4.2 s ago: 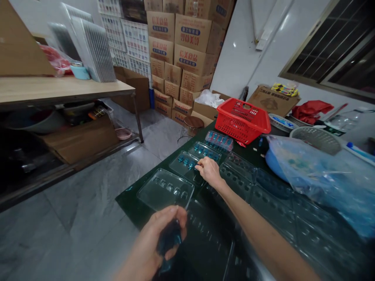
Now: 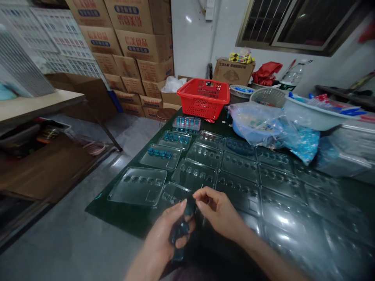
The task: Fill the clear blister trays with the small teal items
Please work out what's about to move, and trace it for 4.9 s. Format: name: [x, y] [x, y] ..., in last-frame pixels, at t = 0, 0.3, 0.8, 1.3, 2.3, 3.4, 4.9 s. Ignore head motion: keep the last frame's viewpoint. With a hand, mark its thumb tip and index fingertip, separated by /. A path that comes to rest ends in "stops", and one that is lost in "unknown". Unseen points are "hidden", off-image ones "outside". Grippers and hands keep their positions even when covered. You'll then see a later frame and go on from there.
bunch of small teal items: [180, 233] [174, 227] [156, 220] [156, 215] [144, 224] [149, 201] [185, 212]
small teal item: [190, 205] [184, 204] [173, 154] stops
small teal item: hidden hidden hidden hidden hidden [160, 210] [194, 189]
left hand: [185, 202]/[190, 214] [180, 197]/[188, 205] [163, 193]/[169, 199] [159, 191]/[167, 194] [149, 200]/[157, 202] [147, 184]/[150, 183] [190, 192]/[193, 194]
right hand: [199, 206]/[194, 204] [192, 207]/[187, 206] [174, 156]/[174, 153] [171, 157]/[173, 156] [172, 157]/[173, 157] [163, 214]/[164, 214] [205, 188]/[200, 184]

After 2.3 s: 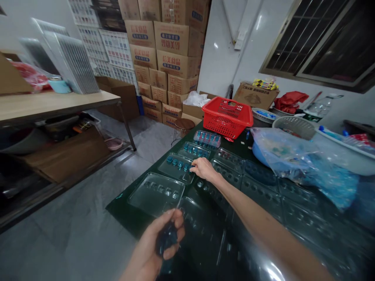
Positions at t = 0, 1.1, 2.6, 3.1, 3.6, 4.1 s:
bunch of small teal items: [167, 238] [174, 213] [211, 236] [209, 237] [208, 241] [199, 234]
small teal item: hidden [184, 227] [221, 212] [215, 213] [215, 224] [209, 219]
left hand: [174, 212]/[181, 217] [174, 194]/[177, 194] [217, 215]/[219, 217] [210, 207]/[214, 222] [212, 213]/[212, 227] [213, 225]/[208, 219]
right hand: [192, 169]/[192, 169] [188, 232]/[188, 233] [234, 214]/[228, 208] [234, 210]/[227, 207] [220, 229]/[220, 229] [220, 226]/[217, 238]

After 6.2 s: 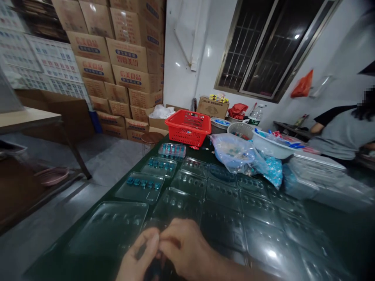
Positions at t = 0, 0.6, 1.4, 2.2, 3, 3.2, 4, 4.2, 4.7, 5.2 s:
bunch of small teal items: [151, 264] outside outside outside outside outside outside outside outside outside
small teal item: hidden [149, 261] [152, 256] [132, 267] [98, 219] [96, 222] [100, 219] stops
small teal item: hidden hidden hidden hidden hidden hidden hidden outside [100, 261] [108, 259]
left hand: [162, 234]/[160, 232] [144, 261]/[152, 250] [148, 260]/[148, 275] [126, 263]/[127, 280] outside outside outside/[65, 271] [55, 272]/[77, 260] [94, 253]/[110, 245] [103, 261]/[112, 271]
right hand: [166, 245]/[165, 257] [158, 260]/[156, 263] [164, 255]/[159, 258] [146, 264]/[135, 266] [98, 217]/[97, 214] [99, 218]/[95, 217] [88, 230]/[90, 217] [79, 277]/[81, 269] [106, 251]/[107, 255] [112, 250]/[116, 243]

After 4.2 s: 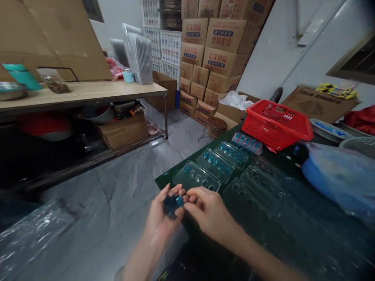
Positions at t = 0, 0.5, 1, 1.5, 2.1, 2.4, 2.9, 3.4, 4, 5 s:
bunch of small teal items: [172, 205] [192, 209] [192, 220] [195, 223] [195, 224] [194, 222] [180, 213] [174, 212] [173, 208] [180, 206]
small teal item: [179, 201] [197, 198] [204, 201] [208, 203] [209, 212] [207, 208] [193, 197] [196, 172] stops
left hand: [173, 186]/[181, 187] [194, 190]/[201, 191] [200, 200]/[204, 211] [207, 206]/[207, 209] [207, 207]/[200, 209] [203, 203]/[200, 206] [187, 195]/[190, 193] [180, 192]/[184, 190] [179, 191]/[182, 190] [187, 191]/[190, 185]
right hand: [188, 200]/[188, 195] [203, 194]/[203, 198] [208, 197]/[210, 194] [210, 200]/[207, 204] [216, 213]/[216, 218] [215, 214]/[208, 209] [198, 201]/[190, 199] [196, 171]/[196, 168] [193, 174]/[192, 175] [197, 176]/[193, 173]

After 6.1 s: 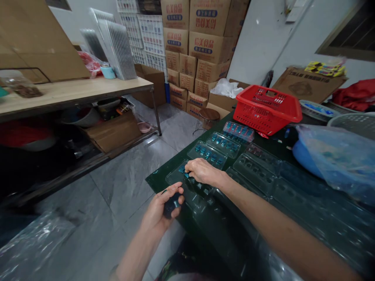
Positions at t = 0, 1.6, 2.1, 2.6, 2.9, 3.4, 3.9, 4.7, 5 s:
bunch of small teal items: [172, 204] [172, 202] [180, 197] [188, 193] [192, 201] [183, 205] [199, 225] [201, 224] [201, 238]
small teal item: [187, 172] [187, 168] [278, 147] outside hidden hidden hidden hidden hidden
right hand: [191, 173]/[187, 175] [188, 171]/[185, 167] [254, 209]/[247, 206] outside [221, 215]/[217, 210] [227, 228]/[224, 225] [228, 225]/[227, 228] [225, 222]/[224, 235] [223, 226]/[223, 232]

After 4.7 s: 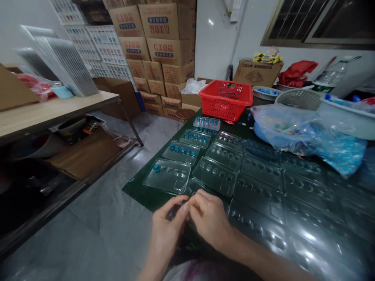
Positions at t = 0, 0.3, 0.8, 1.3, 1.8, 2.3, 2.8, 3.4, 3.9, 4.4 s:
bunch of small teal items: [175, 212] [173, 223] [176, 234] [170, 227] [162, 224] [147, 224] [145, 216] [155, 208] [159, 220] [157, 217]
small teal item: [186, 202] [184, 207] [189, 212] [181, 205] [172, 205] [160, 170] [158, 171] [154, 169] stops
left hand: [187, 207]/[186, 200] [184, 211]/[186, 208] [186, 209]/[187, 219] [178, 204]/[180, 208] [169, 201]/[173, 207] [152, 204]/[159, 202] [145, 196]/[156, 194] [154, 191]/[164, 186] [163, 197]/[170, 198] [169, 204]/[170, 198]
right hand: [193, 204]/[193, 214] [191, 207]/[191, 211] [196, 210]/[195, 212] [195, 202]/[190, 192] [180, 205]/[172, 205] [163, 170]/[160, 168] [161, 172]/[161, 174] [170, 201]/[170, 199] [176, 195]/[172, 197] [173, 200]/[174, 198]

